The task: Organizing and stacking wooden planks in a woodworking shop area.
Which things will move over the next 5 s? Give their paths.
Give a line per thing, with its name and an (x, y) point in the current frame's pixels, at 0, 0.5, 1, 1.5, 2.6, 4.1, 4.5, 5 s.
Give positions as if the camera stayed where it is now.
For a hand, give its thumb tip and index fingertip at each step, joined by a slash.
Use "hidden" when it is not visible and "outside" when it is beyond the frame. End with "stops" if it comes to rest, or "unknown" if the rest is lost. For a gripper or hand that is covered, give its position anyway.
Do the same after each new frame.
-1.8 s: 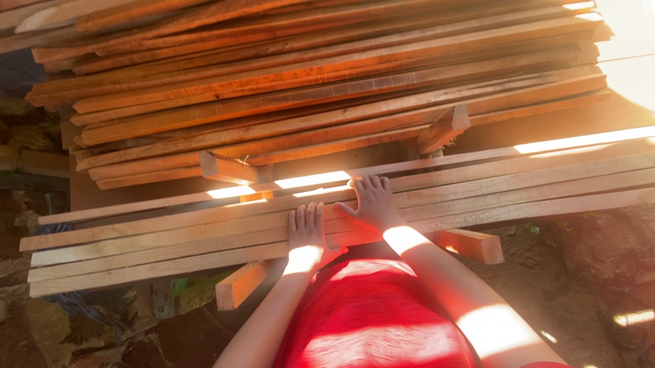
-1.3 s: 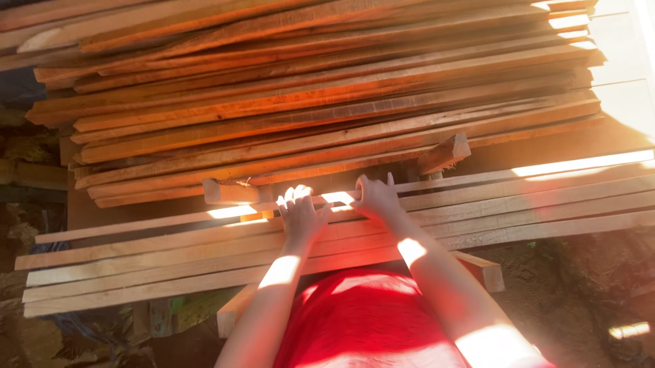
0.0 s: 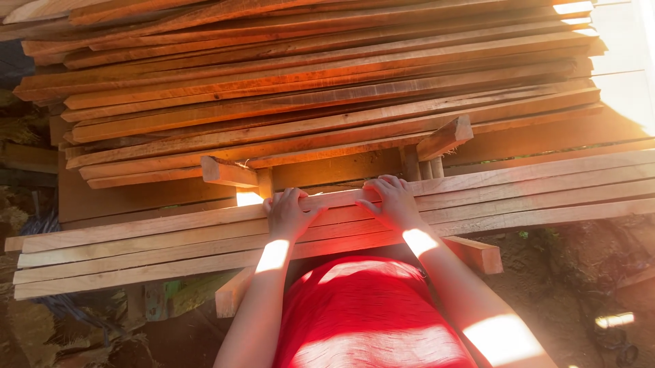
bundle of long pale wooden planks: (343, 223) (344, 224) (344, 224) (344, 221) (337, 218) (334, 219) (337, 218) (333, 201)
left hand: (323, 210)/(304, 198) (328, 219)/(313, 198) (330, 221)/(314, 197) (331, 216)/(315, 194) (331, 250)/(318, 194) (289, 247)/(295, 244) (289, 232)/(294, 228) (289, 217)/(292, 214)
right hand: (359, 203)/(367, 186) (358, 205)/(368, 188) (354, 208)/(359, 189) (344, 199)/(346, 182) (329, 194)/(354, 194) (407, 222)/(393, 233) (408, 211)/(393, 215) (399, 197)/(384, 209)

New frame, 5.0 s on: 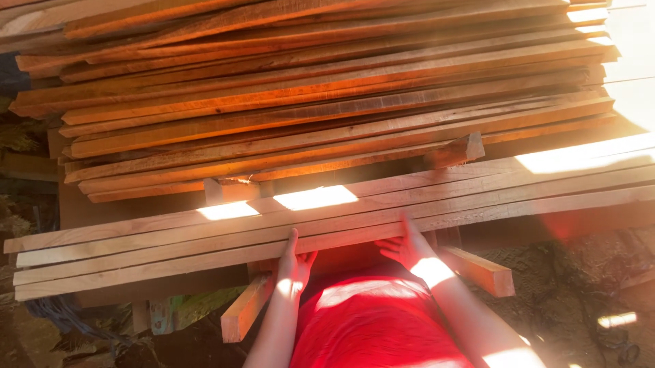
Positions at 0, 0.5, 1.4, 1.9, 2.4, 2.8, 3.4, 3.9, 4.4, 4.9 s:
bundle of long pale wooden planks: (338, 217) (336, 222) (327, 220) (323, 221) (339, 224) (331, 220) (340, 213) (343, 216) (354, 216) (366, 208)
left hand: (293, 234)/(296, 229) (315, 232)/(321, 229) (300, 234)/(310, 232) (306, 234)/(318, 232) (274, 256)/(284, 248) (273, 260)/(275, 256) (344, 250)/(321, 203) (341, 250)/(325, 201) (343, 251)/(329, 201) (382, 247)/(356, 199)
right hand: (405, 214)/(389, 225) (337, 221)/(351, 191) (316, 207)/(331, 196) (320, 206)/(331, 188) (334, 256)/(343, 211) (333, 251)/(335, 208) (399, 233)/(398, 242) (409, 214)/(392, 224) (381, 247)/(376, 242) (533, 219)/(533, 197)

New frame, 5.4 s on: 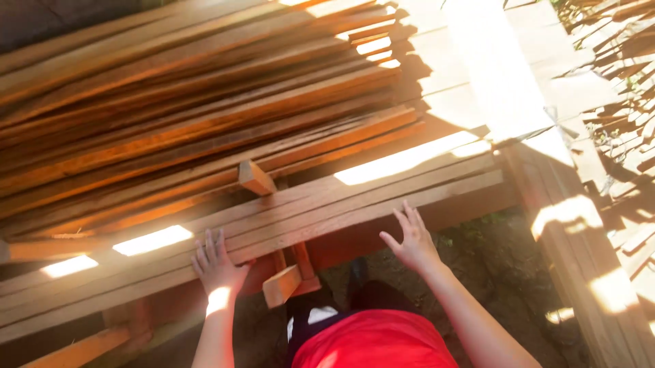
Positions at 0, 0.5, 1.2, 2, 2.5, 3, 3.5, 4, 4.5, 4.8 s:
bundle of long pale wooden planks: (220, 243) (211, 258) (269, 246) (265, 250) (271, 250) (265, 253) stops
left hand: (254, 261)/(220, 229) (274, 260)/(235, 227) (390, 228)/(389, 189) (395, 232)/(392, 192) (431, 230)/(396, 190) (401, 230)/(393, 193) (404, 231)/(391, 191) stops
right hand: (382, 238)/(397, 213) (486, 192)/(496, 189) (515, 182)/(519, 178) (471, 193)/(466, 192) (487, 185)/(484, 186) (502, 184)/(503, 184) (493, 188)/(488, 188) (505, 183)/(506, 181) (514, 168)/(510, 170) (499, 175)/(492, 176)

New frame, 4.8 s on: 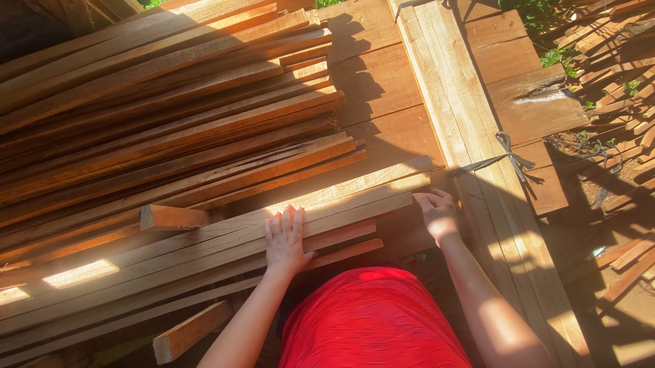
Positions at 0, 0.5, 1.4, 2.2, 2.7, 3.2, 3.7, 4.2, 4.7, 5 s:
bundle of long pale wooden planks: (133, 278) (126, 274) (126, 275) (119, 276) (113, 280) (113, 279) (119, 278) (109, 285) (123, 258) (135, 242)
left hand: (315, 255)/(298, 208) (315, 252)/(298, 208) (317, 255)/(293, 209) (316, 255)/(293, 210) (317, 254)/(293, 211) (317, 257)/(293, 211) (318, 255)/(294, 210) (312, 231)/(287, 204) (310, 208)/(294, 198) (310, 206)/(294, 195)
right hand: (419, 196)/(416, 195) (401, 203)/(400, 202) (369, 215)/(379, 193) (358, 216)/(358, 202) (415, 172)/(427, 161) (369, 190)/(380, 178) (340, 210)/(351, 188) (360, 192)/(361, 188) (330, 172)/(344, 185) (306, 179)/(313, 188)

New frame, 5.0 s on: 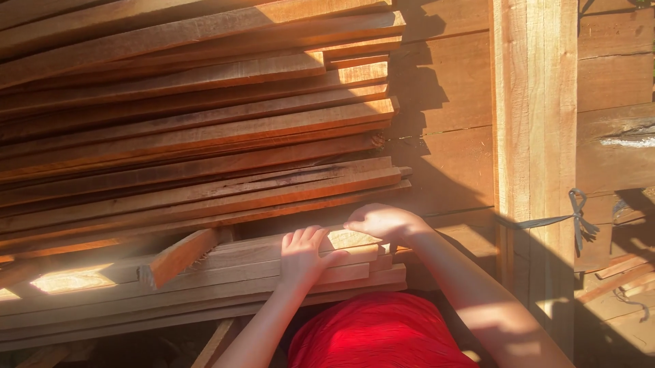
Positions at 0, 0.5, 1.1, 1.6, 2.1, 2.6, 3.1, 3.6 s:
bundle of long pale wooden planks: (128, 294) (123, 291) (120, 292) (123, 296) (121, 302) (123, 327) (116, 310) (119, 296)
left hand: (344, 252)/(325, 231) (342, 256)/(325, 233) (349, 288)/(335, 233) (347, 252)/(336, 233) (365, 254)/(346, 230) (379, 284)/(353, 255) (379, 247)/(355, 231) (378, 234)/(362, 218)
right hand: (345, 224)/(349, 226) (344, 231)/(348, 229) (338, 225)/(341, 225) (352, 226)/(364, 231) (442, 229)/(435, 228) (382, 254)/(384, 245) (379, 227)/(374, 229) (407, 222)/(403, 222)

